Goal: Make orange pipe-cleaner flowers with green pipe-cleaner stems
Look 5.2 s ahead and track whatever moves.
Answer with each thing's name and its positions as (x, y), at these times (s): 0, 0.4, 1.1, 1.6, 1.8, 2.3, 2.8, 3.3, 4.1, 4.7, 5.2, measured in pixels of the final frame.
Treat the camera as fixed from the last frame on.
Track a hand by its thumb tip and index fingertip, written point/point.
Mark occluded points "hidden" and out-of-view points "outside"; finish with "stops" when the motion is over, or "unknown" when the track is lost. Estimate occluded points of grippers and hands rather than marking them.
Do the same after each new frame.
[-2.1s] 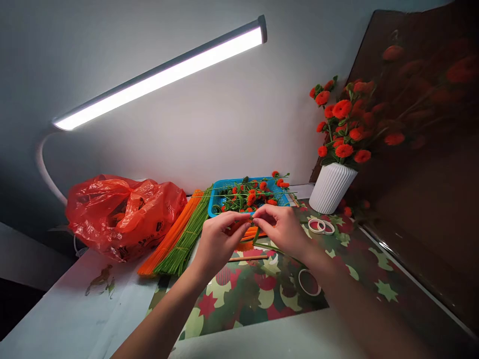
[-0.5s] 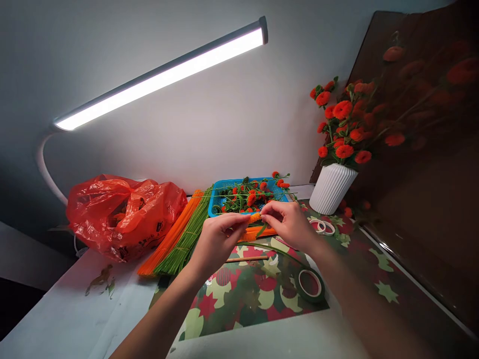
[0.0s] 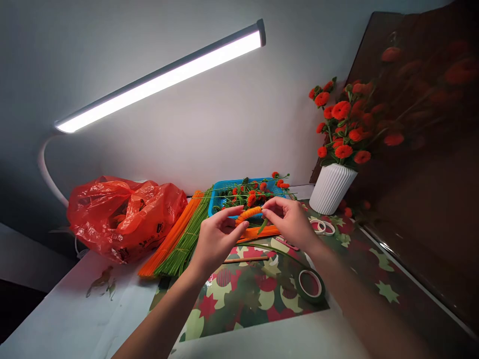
orange pipe-cleaner coil on green stem: (251, 213) (250, 212) (255, 216) (247, 211) (248, 215) (253, 221) (252, 225) (250, 223) (250, 221) (249, 208) (253, 211)
left hand: (248, 223)/(245, 210) (245, 219)/(244, 213) (247, 226)/(248, 221) (242, 220)/(244, 204) (246, 222)/(252, 216) (247, 225)/(255, 221) (249, 226)/(251, 220) (248, 225)/(252, 224) (250, 225)/(254, 223) (249, 220)/(244, 205) (246, 220)/(247, 212)
right hand: (263, 210)/(262, 213) (263, 212)/(262, 214) (267, 214)/(264, 219) (258, 211)/(258, 210) (258, 215)/(254, 216) (260, 218)/(255, 223) (256, 221)/(252, 223) (257, 219)/(251, 225) (257, 222)/(251, 227) (262, 207)/(262, 209) (264, 211)/(263, 213)

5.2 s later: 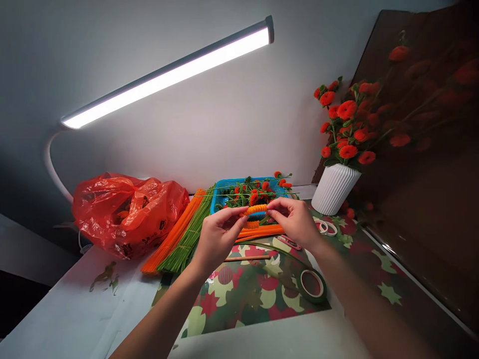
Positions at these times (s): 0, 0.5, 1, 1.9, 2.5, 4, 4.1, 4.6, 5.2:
orange pipe-cleaner coil on green stem: (256, 209) (256, 208) (250, 209) (252, 214) (254, 205) (250, 217) stops
left hand: (249, 219)/(250, 210) (249, 220)/(252, 210) (246, 216)/(250, 209) (248, 220)/(255, 214) (251, 220)/(247, 204) (254, 220)/(255, 231) (250, 216)/(248, 232) (251, 218)/(246, 233) (252, 220)/(244, 236)
right hand: (267, 210)/(266, 212) (268, 209)/(267, 210) (258, 213)/(261, 211) (264, 215)/(257, 218) (269, 202)/(268, 203) (261, 220)/(255, 223) (258, 221)/(255, 220) (262, 214)/(254, 217) (264, 218)/(254, 222)

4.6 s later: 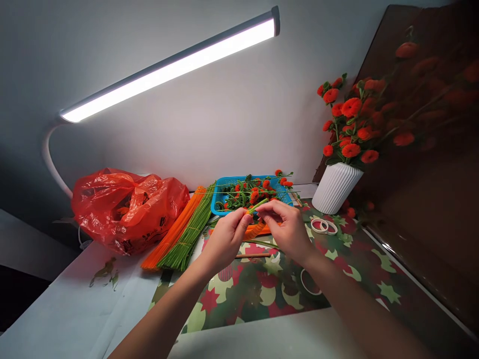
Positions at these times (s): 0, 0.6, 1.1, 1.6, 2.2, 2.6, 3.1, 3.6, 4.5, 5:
orange pipe-cleaner coil on green stem: (249, 212) (251, 215) (251, 215) (256, 207) (263, 219) (262, 221) (258, 212) (261, 210) (257, 209) (257, 202)
left hand: (252, 215)/(247, 231) (253, 218)/(244, 234) (252, 216)/(251, 228) (251, 215)/(250, 202) (262, 235)/(262, 212) (259, 227)/(263, 218) (252, 217)/(256, 209) (245, 216)/(245, 232) (236, 214)/(231, 227) (239, 208)/(241, 205)
right hand: (263, 212)/(255, 215) (265, 216)/(255, 220) (263, 215)/(254, 220) (267, 202)/(266, 200) (268, 203)/(268, 204) (265, 212)/(263, 211) (261, 215)/(262, 210) (273, 198)/(270, 199) (267, 207)/(264, 202) (271, 200)/(272, 198)

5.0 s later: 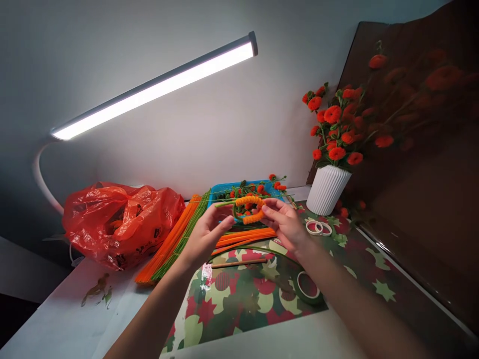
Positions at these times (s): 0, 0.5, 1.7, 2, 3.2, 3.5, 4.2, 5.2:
orange pipe-cleaner coil on green stem: (250, 208) (244, 212) (246, 219) (245, 220) (241, 211) (240, 219) (251, 235) (235, 233)
left hand: (232, 216)/(234, 212) (231, 213)/(239, 223) (235, 220)/(239, 221) (235, 220)/(240, 221) (226, 214)/(224, 212) (227, 219)/(227, 208) (242, 239)/(244, 242) (221, 210)/(228, 210)
right hand: (262, 205)/(265, 203) (255, 213)/(259, 206) (250, 218)/(247, 218) (248, 219)/(246, 219) (250, 217)/(250, 211) (252, 222)/(246, 216) (254, 245)/(246, 230) (249, 240)/(246, 225)

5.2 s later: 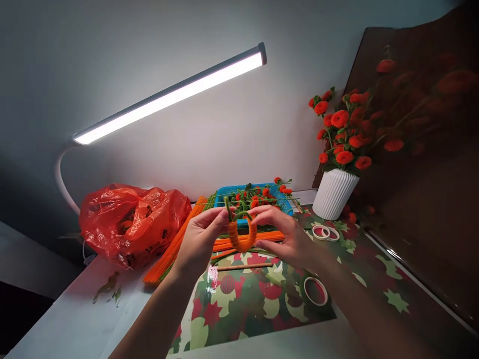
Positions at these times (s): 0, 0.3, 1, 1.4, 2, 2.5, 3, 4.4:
orange pipe-cleaner coil on green stem: (242, 235) (258, 246) (250, 228) (250, 223) (249, 223) (251, 223) (253, 224) (252, 218)
left hand: (229, 212)/(235, 213) (253, 228)/(251, 230) (247, 222)/(244, 219) (250, 225)/(249, 216) (250, 229)/(252, 220) (249, 226)/(249, 216) (251, 229)/(253, 223) (246, 225)/(248, 217)
right hand: (256, 243)/(253, 228) (255, 227)/(254, 239) (273, 206)/(268, 212) (258, 225)/(252, 224) (267, 221)/(261, 224) (262, 223)/(260, 221) (263, 223)/(260, 227) (263, 217)/(259, 218)

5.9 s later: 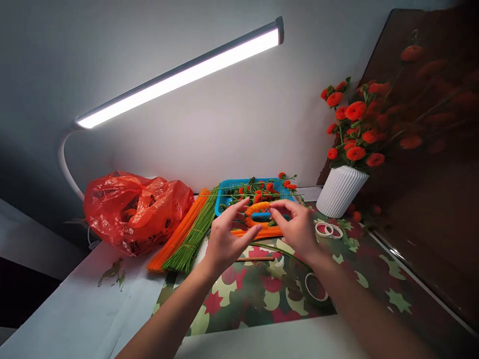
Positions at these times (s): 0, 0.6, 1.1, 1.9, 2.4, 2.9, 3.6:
orange pipe-cleaner coil on green stem: (258, 212) (255, 210) (250, 216) (241, 217) (246, 219) (237, 221) (217, 219)
left hand: (257, 224)/(253, 204) (244, 211)/(243, 216) (239, 212)/(236, 217) (225, 202)/(222, 205) (226, 202)/(226, 207) (251, 216)/(251, 220) (214, 196)/(214, 212)
right hand: (272, 208)/(268, 209) (273, 206)/(270, 208) (266, 214)/(265, 217) (256, 244)/(258, 247) (246, 229)/(246, 233) (241, 235)/(258, 247) (238, 241)/(254, 256)

